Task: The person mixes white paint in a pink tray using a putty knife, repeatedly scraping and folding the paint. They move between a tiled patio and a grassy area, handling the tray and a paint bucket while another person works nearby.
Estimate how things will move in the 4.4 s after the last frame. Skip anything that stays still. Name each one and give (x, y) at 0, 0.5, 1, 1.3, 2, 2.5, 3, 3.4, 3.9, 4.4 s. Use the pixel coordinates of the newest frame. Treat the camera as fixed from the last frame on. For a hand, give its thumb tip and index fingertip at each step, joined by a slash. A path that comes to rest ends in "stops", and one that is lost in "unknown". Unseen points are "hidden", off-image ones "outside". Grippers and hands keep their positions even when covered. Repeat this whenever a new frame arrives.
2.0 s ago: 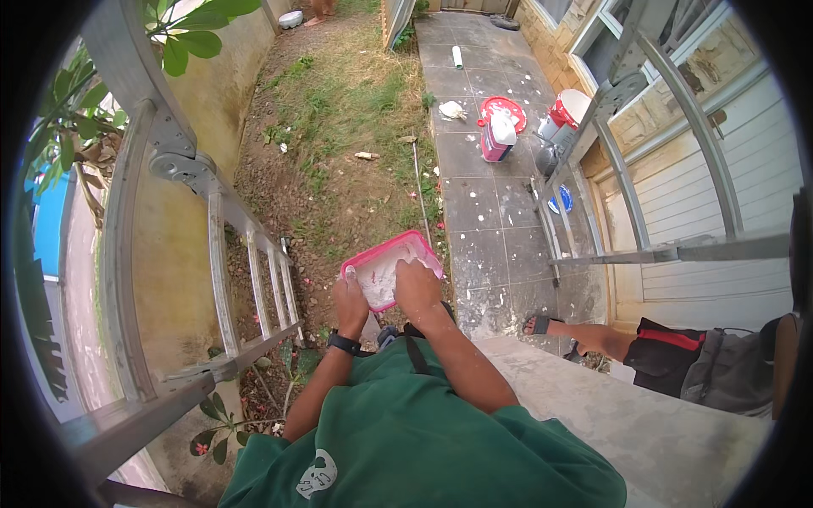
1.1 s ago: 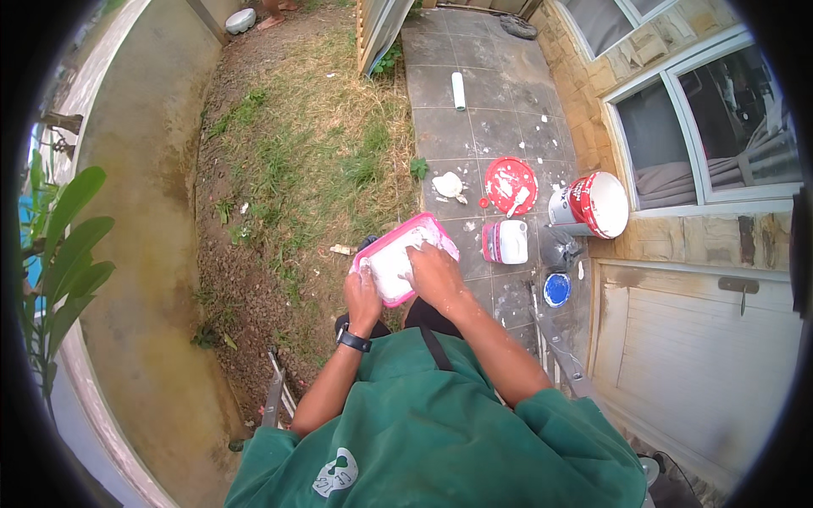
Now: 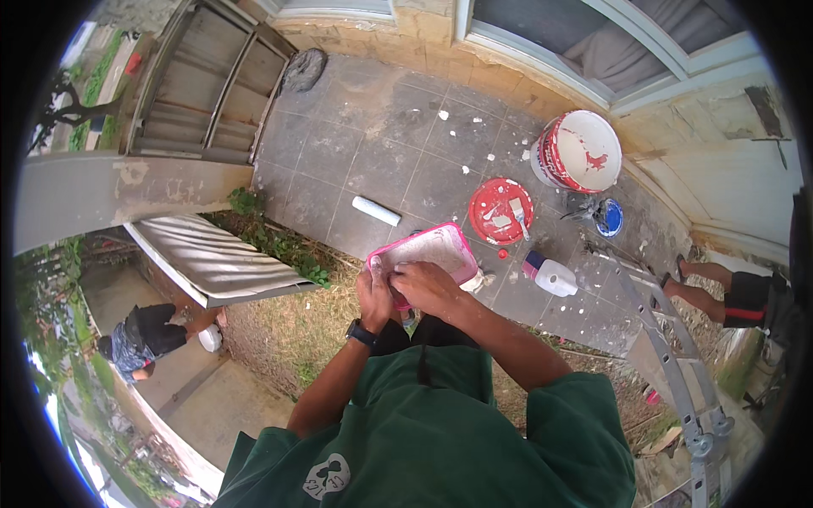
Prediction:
pink plastic tray: (423, 262) (495, 235) (455, 140) (477, 170) (488, 242) (452, 237) (451, 246) stops
small plastic bag of white powder: (474, 282) (474, 282) (474, 282) (474, 282) (474, 282) (474, 282) (471, 280) (468, 273) (472, 267) (467, 260)
left hand: (374, 255)/(390, 270) (451, 198)/(429, 207) (432, 113)/(419, 128) (467, 140)/(456, 148) (489, 219)/(488, 217) (458, 230)/(456, 230) (468, 268)/(483, 282) (465, 261)/(478, 274) (464, 257)/(477, 272) (463, 249)/(472, 266)
right hand: (400, 287)/(400, 282) (450, 241)/(454, 235) (427, 152)/(437, 156) (444, 154)/(464, 150) (471, 224)/(472, 226) (442, 228)/(444, 230) (445, 237)/(443, 237) (446, 248)/(445, 250) (463, 271)/(461, 282) (461, 260)/(463, 273)

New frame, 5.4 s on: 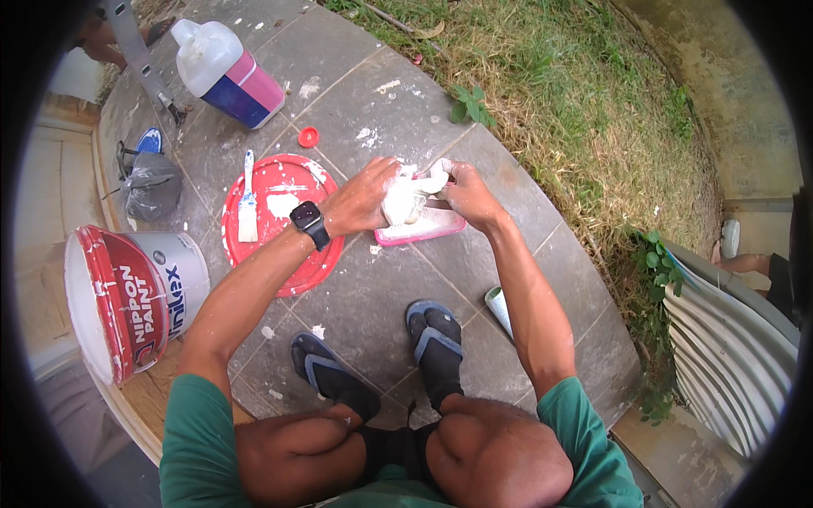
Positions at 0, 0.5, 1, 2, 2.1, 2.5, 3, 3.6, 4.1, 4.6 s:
small plastic bag of white powder: (408, 196) (410, 184) (407, 180) (421, 215) (423, 214) (447, 212) (457, 218) (448, 222) (431, 203) (435, 226)
left hand: (393, 216)/(401, 166) (405, 216)/(403, 162) (407, 199)/(405, 170) (413, 189)/(427, 188) (411, 180)/(433, 192) (432, 177)/(454, 193) (444, 203)/(463, 220) (439, 204)/(458, 227) (446, 228)/(433, 206) (425, 209)/(434, 210)
right hand: (429, 192)/(419, 180) (411, 194)/(433, 160) (424, 194)/(432, 140) (436, 198)/(429, 195) (437, 196)/(432, 199) (459, 191)/(457, 195) (469, 195)/(461, 188) (464, 199)/(457, 192) (453, 211)/(445, 189) (461, 202)/(451, 204)

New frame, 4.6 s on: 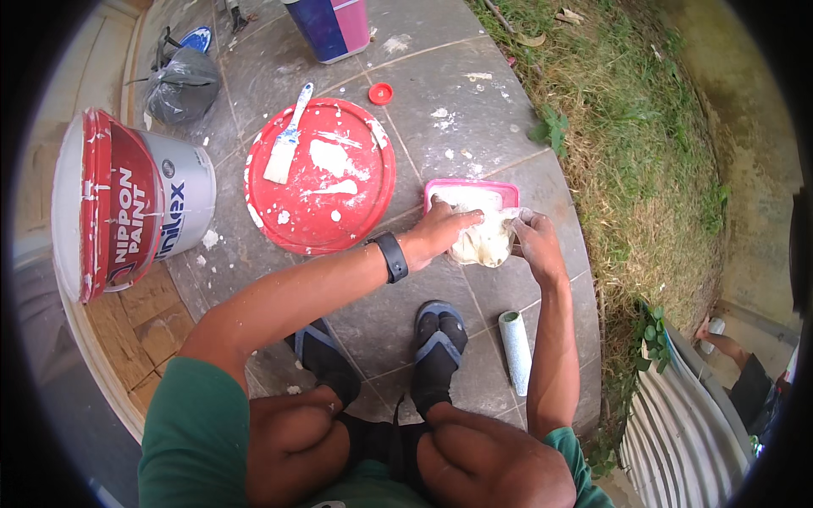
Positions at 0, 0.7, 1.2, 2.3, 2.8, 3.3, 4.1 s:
small plastic bag of white powder: (484, 235) (479, 210) (472, 130) (438, 113) stops
left hand: (482, 216)/(485, 217) (470, 236)/(467, 181) (467, 145)/(456, 101) (435, 204)/(414, 203) (433, 203)/(421, 207) (429, 208)/(424, 216) (426, 208)/(425, 212)
right hand: (513, 219)/(501, 217) (501, 215)/(492, 208) (505, 141)/(498, 138) (458, 229)/(458, 210) (478, 217)/(467, 208) (453, 234)/(448, 220) (441, 229)/(443, 228)

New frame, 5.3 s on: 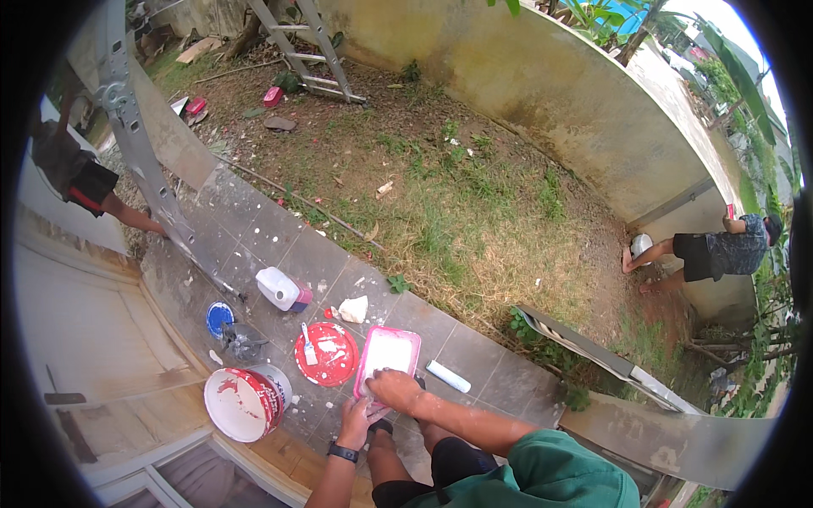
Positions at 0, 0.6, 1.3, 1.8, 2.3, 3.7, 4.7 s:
pink plastic tray: (387, 362) (408, 312) (429, 177) (403, 111) (388, 83) (227, 90) (191, 64)
left hand: (369, 396)/(374, 392) (377, 347)/(382, 346) (403, 201)/(412, 209) (377, 121)/(380, 128) (366, 87)/(374, 97) (230, 94)/(235, 95) (186, 68)/(191, 69)
right hand: (380, 391)/(376, 384) (417, 317)/(416, 314) (436, 163)/(423, 158) (407, 107)/(409, 104) (387, 84)/(387, 87) (235, 93)/(233, 94) (192, 65)/(192, 67)

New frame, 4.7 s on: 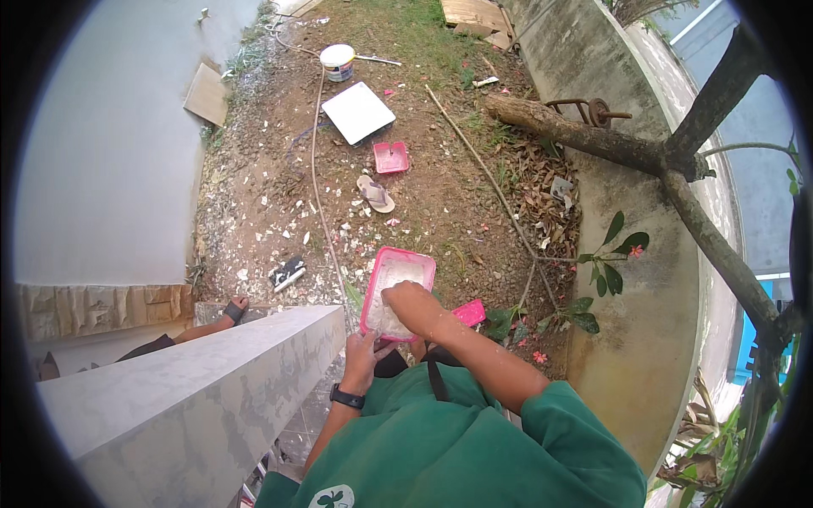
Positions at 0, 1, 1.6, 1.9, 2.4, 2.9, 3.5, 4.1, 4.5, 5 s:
pink plastic tray: (398, 293) (460, 56) (467, 11) (466, 3) (466, 1) (472, 2) outside stops
left hand: (376, 331)/(386, 327) (438, 62)/(445, 70) (458, 13)/(461, 19) (458, 8)/(460, 12) (462, 6)/(464, 12) (467, 9)/(471, 15) outside/(472, 7) stops
right hand: (396, 307)/(394, 303) (450, 70)/(446, 65) (460, 13)/(460, 14) (465, 4)/(462, 3) (464, 0)/outside (473, 3)/(466, 5) outside stops

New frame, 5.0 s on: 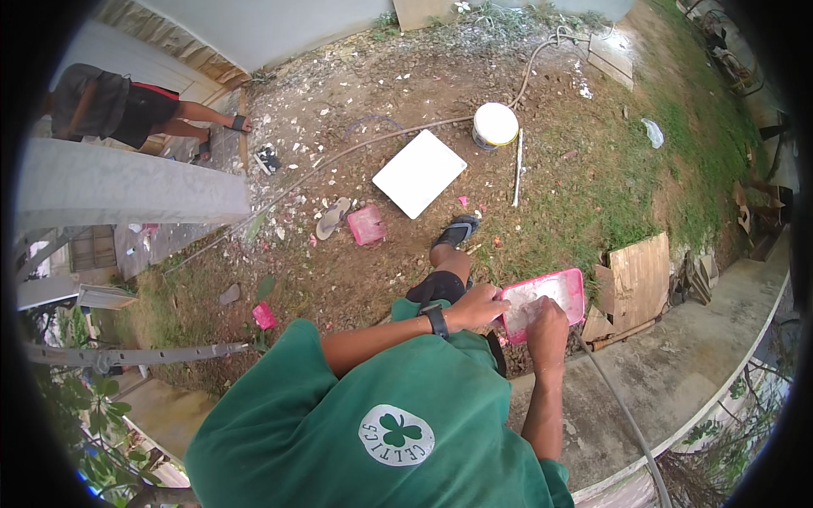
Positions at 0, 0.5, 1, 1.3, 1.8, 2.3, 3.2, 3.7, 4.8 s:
pink plastic tray: (541, 305) (537, 299) (541, 304) (535, 293) (533, 285) (527, 285) (535, 291) (550, 295) (534, 303)
left hand: (509, 305)/(502, 312) (504, 301)/(496, 305) (510, 305)/(496, 311) (505, 297)/(492, 304) (500, 289)/(491, 298) (492, 292)/(500, 291) (499, 286)/(505, 286) (516, 284)/(517, 286) (504, 291)/(504, 290)
right hand: (541, 315)/(539, 304) (508, 319)/(513, 306) (546, 305)/(535, 292) (528, 302)/(532, 287) (541, 286)/(540, 265) (508, 305)/(511, 299) (533, 300)/(532, 292) (543, 299)/(546, 293) (535, 307)/(535, 304)

